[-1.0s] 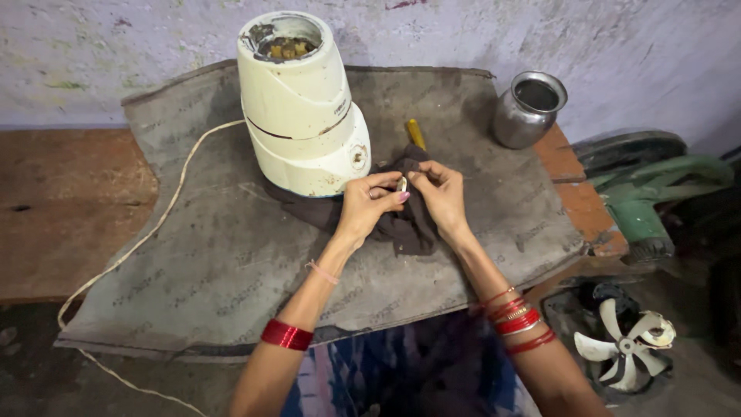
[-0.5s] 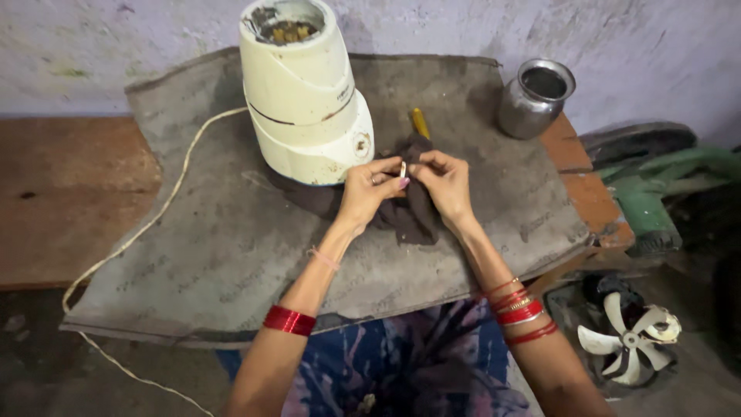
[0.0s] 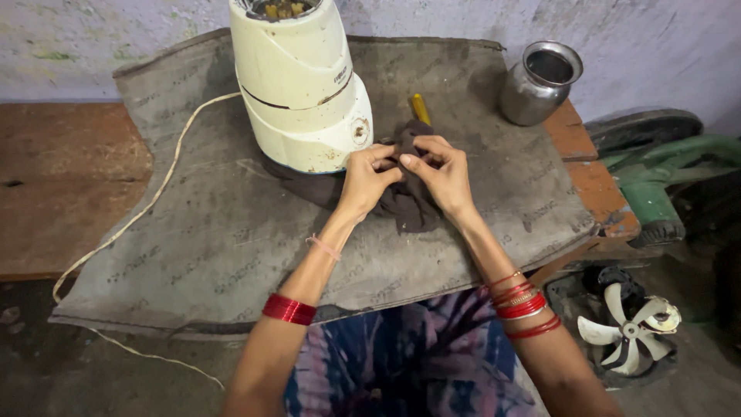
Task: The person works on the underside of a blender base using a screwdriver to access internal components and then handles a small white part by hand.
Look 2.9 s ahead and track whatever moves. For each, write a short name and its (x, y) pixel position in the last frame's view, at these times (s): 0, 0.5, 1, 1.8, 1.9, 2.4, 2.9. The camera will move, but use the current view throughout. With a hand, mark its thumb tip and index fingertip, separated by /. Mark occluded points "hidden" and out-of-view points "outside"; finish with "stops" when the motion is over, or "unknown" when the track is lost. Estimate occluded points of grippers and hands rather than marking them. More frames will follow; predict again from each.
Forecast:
small white knob: (402, 162) (403, 165) (396, 162) (411, 134) (415, 138) (409, 127) hidden
dark brown cloth: (405, 199) (407, 200) (403, 196) (419, 173) (424, 176) (424, 171) (418, 177)
left hand: (401, 173)/(405, 150) (406, 176)/(402, 152) (399, 175)/(396, 140) (416, 142)/(416, 128) (415, 146)/(414, 134) (409, 139)/(405, 136) (408, 153)/(405, 150)
right hand: (404, 161)/(410, 148) (415, 148)/(417, 149) (405, 157)/(407, 152) (422, 128)/(420, 121) (427, 122)/(422, 118) (444, 115)/(440, 115) (415, 138)/(414, 130)

